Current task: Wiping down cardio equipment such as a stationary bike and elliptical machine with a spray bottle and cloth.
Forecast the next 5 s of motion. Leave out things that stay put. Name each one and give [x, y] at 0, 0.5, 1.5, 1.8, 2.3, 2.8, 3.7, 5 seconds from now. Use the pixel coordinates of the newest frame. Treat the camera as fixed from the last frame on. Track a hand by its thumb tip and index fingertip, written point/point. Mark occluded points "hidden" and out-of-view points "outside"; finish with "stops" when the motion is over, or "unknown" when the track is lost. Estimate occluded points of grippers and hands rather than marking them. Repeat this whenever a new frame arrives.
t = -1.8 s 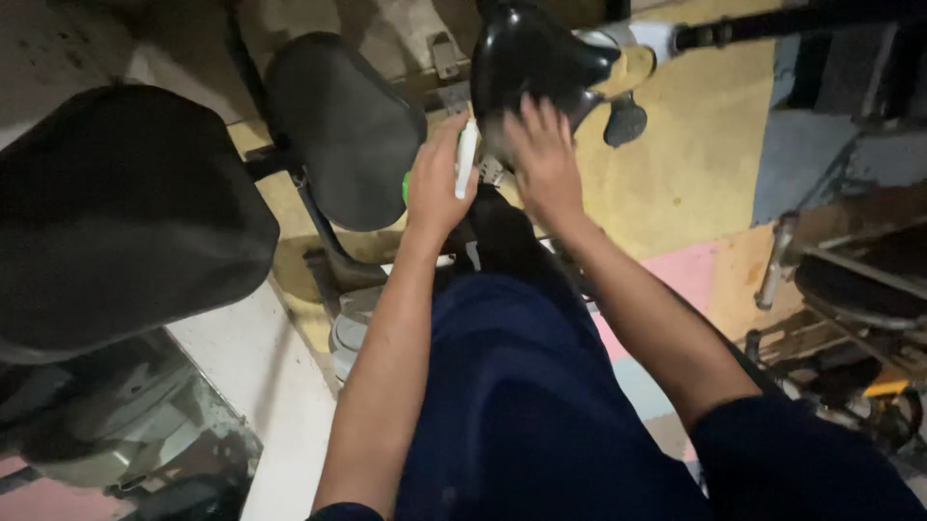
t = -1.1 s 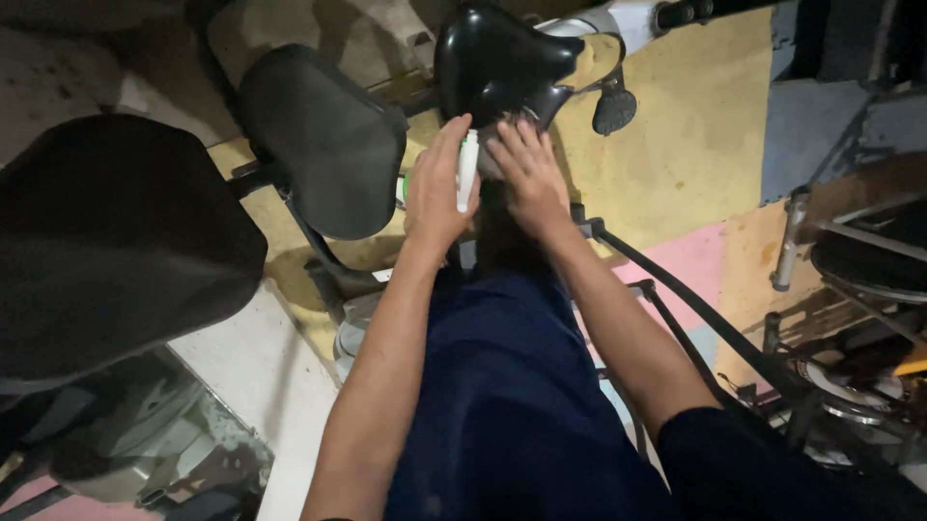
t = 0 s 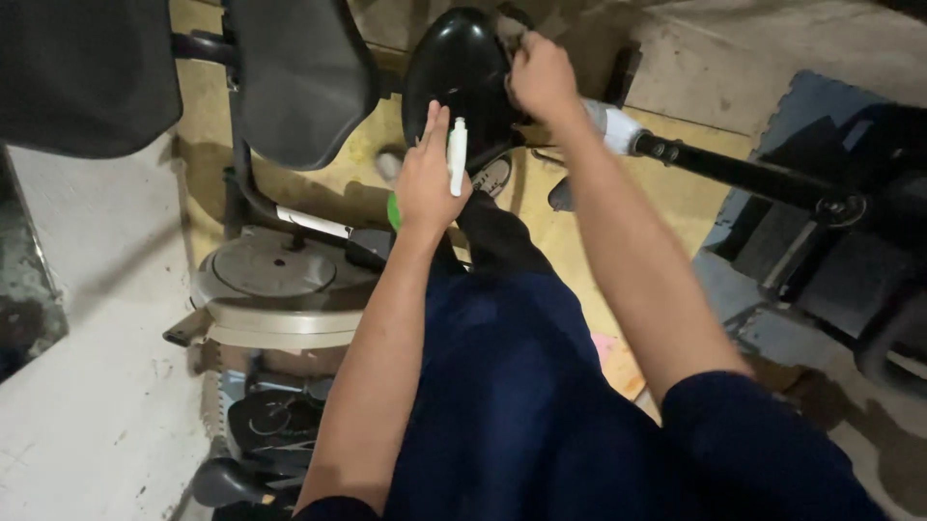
green spray bottle with white nozzle: [432, 182] [425, 182] [460, 187] [461, 188] [536, 216] [549, 211] [545, 209] [532, 220]
gray-brown cleaning cloth: [514, 36] [502, 91] [521, 88] [523, 93] [530, 83] [530, 105] [530, 128] hidden
left hand: [449, 171]/[441, 108] [462, 178]/[443, 104] [487, 144]/[449, 101] [490, 146]/[445, 101] [536, 208]/[502, 181] [560, 191]/[546, 176] [547, 198]/[531, 183] [535, 208]/[512, 199]
right hand: [528, 43]/[527, 23] [515, 124]/[511, 77] [538, 106]/[524, 68] [536, 105]/[525, 79] [539, 89]/[539, 72] [551, 75]/[566, 60] [532, 155]/[516, 154] [496, 125]/[496, 122]

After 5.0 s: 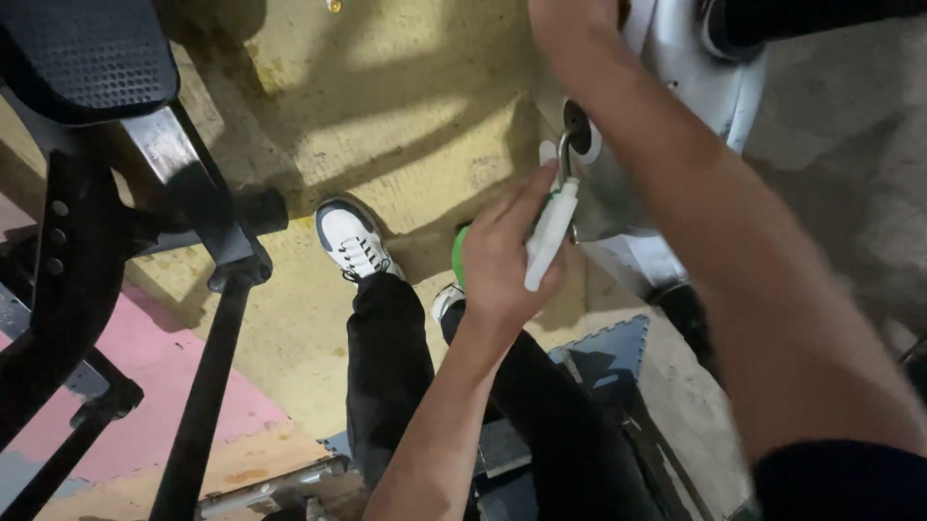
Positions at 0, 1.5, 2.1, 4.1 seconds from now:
green spray bottle with white nozzle: [521, 243] [466, 263] [474, 275] [492, 286]
gray-brown cleaning cloth: hidden [561, 63] [600, 58] hidden
left hand: [552, 230]/[552, 157] [538, 255]/[503, 176] [540, 254]/[513, 198] [540, 275]/[524, 213]
right hand: [550, 17]/[552, 15] [540, 116]/[548, 107] [572, 107]/[564, 73] [568, 107]/[565, 86]

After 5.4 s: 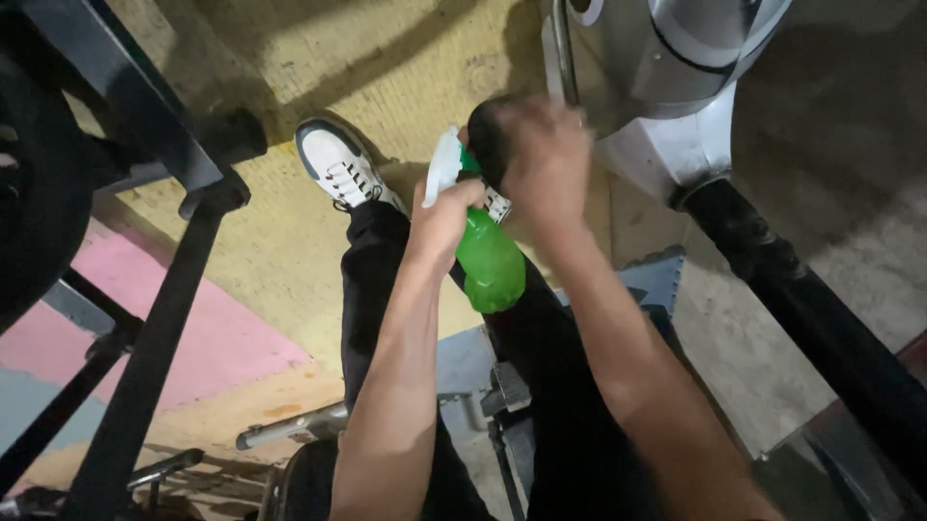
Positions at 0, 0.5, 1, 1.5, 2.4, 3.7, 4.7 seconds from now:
green spray bottle with white nozzle: [478, 234] [495, 248] [500, 265] [500, 266] [508, 263] [499, 266] [493, 262]
gray-brown cleaning cloth: [529, 123] [487, 144] [514, 214] [487, 133] [506, 172] [509, 183] [517, 189]
black exercise bike pedal: [504, 133] [496, 138] [517, 150] [495, 156] [502, 150] stops
left hand: [476, 191]/[483, 172] [484, 216]/[488, 205] [490, 235]/[487, 212] [499, 238]/[490, 219] [501, 241]/[495, 230] [501, 248]/[474, 175] [495, 247]/[471, 166]
right hand: [522, 144]/[508, 111] [502, 159]/[483, 139] [524, 221]/[504, 197] [482, 150]/[473, 132] [496, 184]/[482, 179] [503, 211]/[504, 180] [515, 196]/[508, 189]

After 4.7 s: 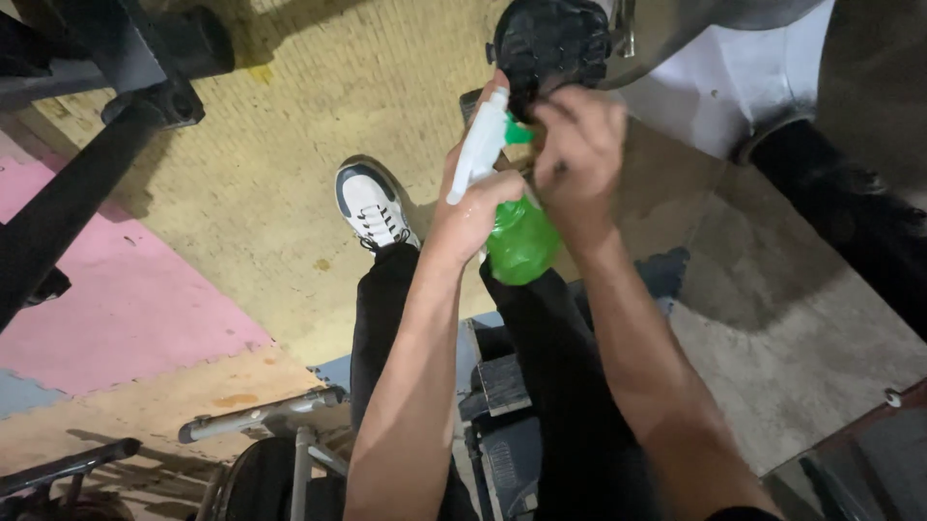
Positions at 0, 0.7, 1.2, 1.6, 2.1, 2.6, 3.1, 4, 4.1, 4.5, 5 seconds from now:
green spray bottle with white nozzle: [513, 210] [509, 210] [512, 214] [510, 208] [532, 204] [523, 211] [513, 225] [545, 234] [544, 233] [536, 216] [507, 206]
gray-brown cleaning cloth: [553, 113] [566, 109] [596, 127] [617, 85] [614, 101] [543, 36] [481, 57] [708, 59] [707, 61] outside outside
black exercise bike pedal: [550, 51] [548, 53] [548, 63] [539, 57] [546, 60] [525, 46] [545, 45] [543, 51] [543, 49] [520, 46] [487, 1]
left hand: [518, 188]/[497, 77] [512, 188]/[498, 76] [492, 187]/[486, 79] [505, 184]/[509, 172] [514, 180]/[467, 46] [510, 174]/[521, 168] [500, 186]/[513, 188] [566, 224]/[558, 116] [564, 221]/[549, 112] [555, 199]/[536, 132] [533, 191]/[507, 124]
right hand: [549, 125]/[543, 110] [562, 104]/[558, 95] [643, 96]/[650, 82] [651, 17]/outside [643, 67]/[669, 40] [524, 48]/[525, 44] [485, 74]/[481, 61] [639, 70]/[636, 27] [641, 69]/[639, 26] [502, 14]/outside unknown

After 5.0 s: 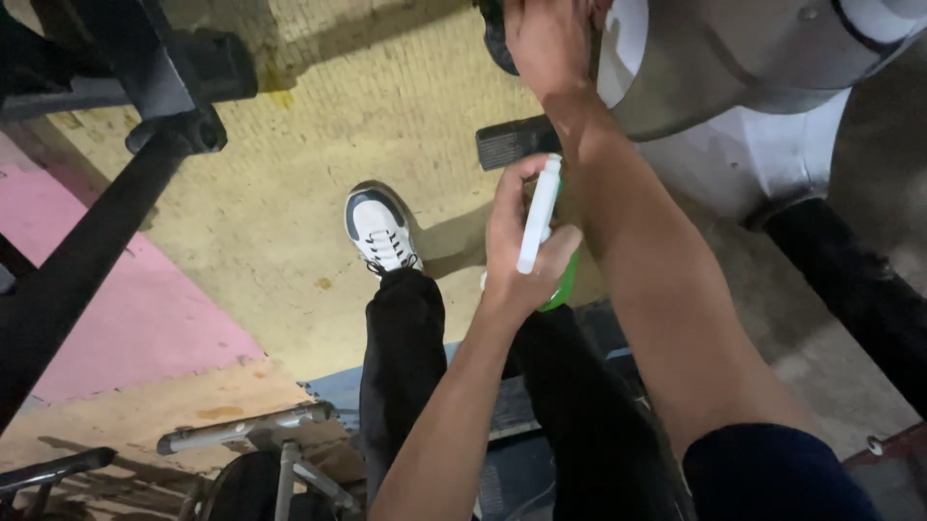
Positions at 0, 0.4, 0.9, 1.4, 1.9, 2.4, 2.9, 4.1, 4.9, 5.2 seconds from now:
green spray bottle with white nozzle: [545, 243] [539, 228] [547, 225] [554, 236] [559, 246] [563, 244] [543, 259] [526, 291] stops
gray-brown cleaning cloth: [665, 26] [702, 17] [746, 7] [683, 40] [632, 67] [636, 103] hidden [503, 130] [515, 140] [533, 143]
black exercise bike pedal: [528, 34] [508, 5] [527, 3] [527, 3] [527, 3] hidden hidden hidden hidden hidden
left hand: [572, 230]/[552, 163] [565, 215]/[554, 151] [568, 216]/[573, 144] [574, 236]/[585, 162] [578, 244]/[588, 179] [582, 250]/[592, 179] [553, 267]/[548, 236] [546, 282]/[549, 238] [541, 280]/[538, 249] [541, 284]/[534, 249]

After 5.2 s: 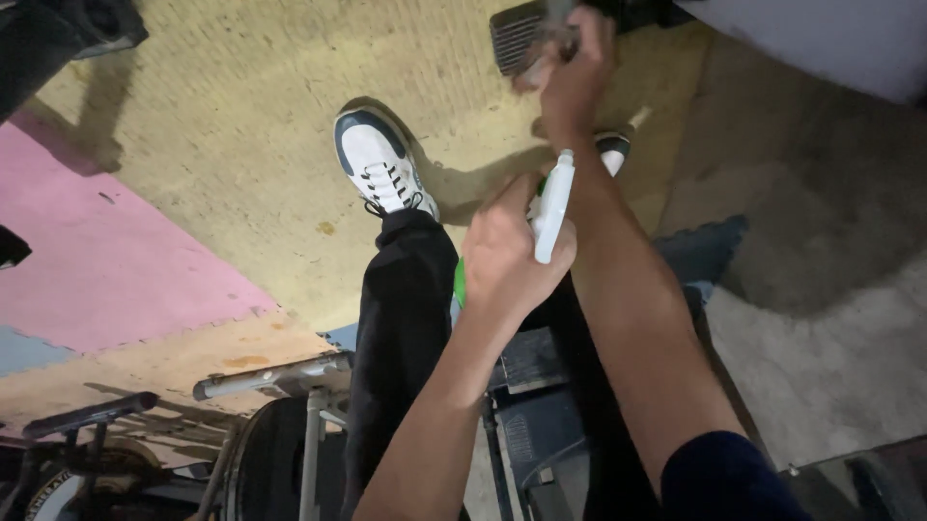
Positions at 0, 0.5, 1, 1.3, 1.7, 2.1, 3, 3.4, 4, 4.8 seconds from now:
green spray bottle with white nozzle: [527, 232] [532, 196] [573, 203] [625, 211] [690, 263] [691, 356] outside hidden hidden hidden
gray-brown cleaning cloth: [550, 41] [552, 27] [569, 61] [818, 13] outside hidden hidden outside hidden hidden
left hand: [552, 216]/[543, 170] [535, 193]/[536, 134] [579, 209]/[580, 141] [653, 204]/[655, 123] [722, 244]/[751, 149] [709, 348]/[754, 244] outside unknown
right hand: [551, 44]/[561, 21] [550, 46]/[556, 36] [557, 89]/[568, 65] [763, 83]/[794, 12] [885, 23]/outside [879, 8]/outside outside outside unknown

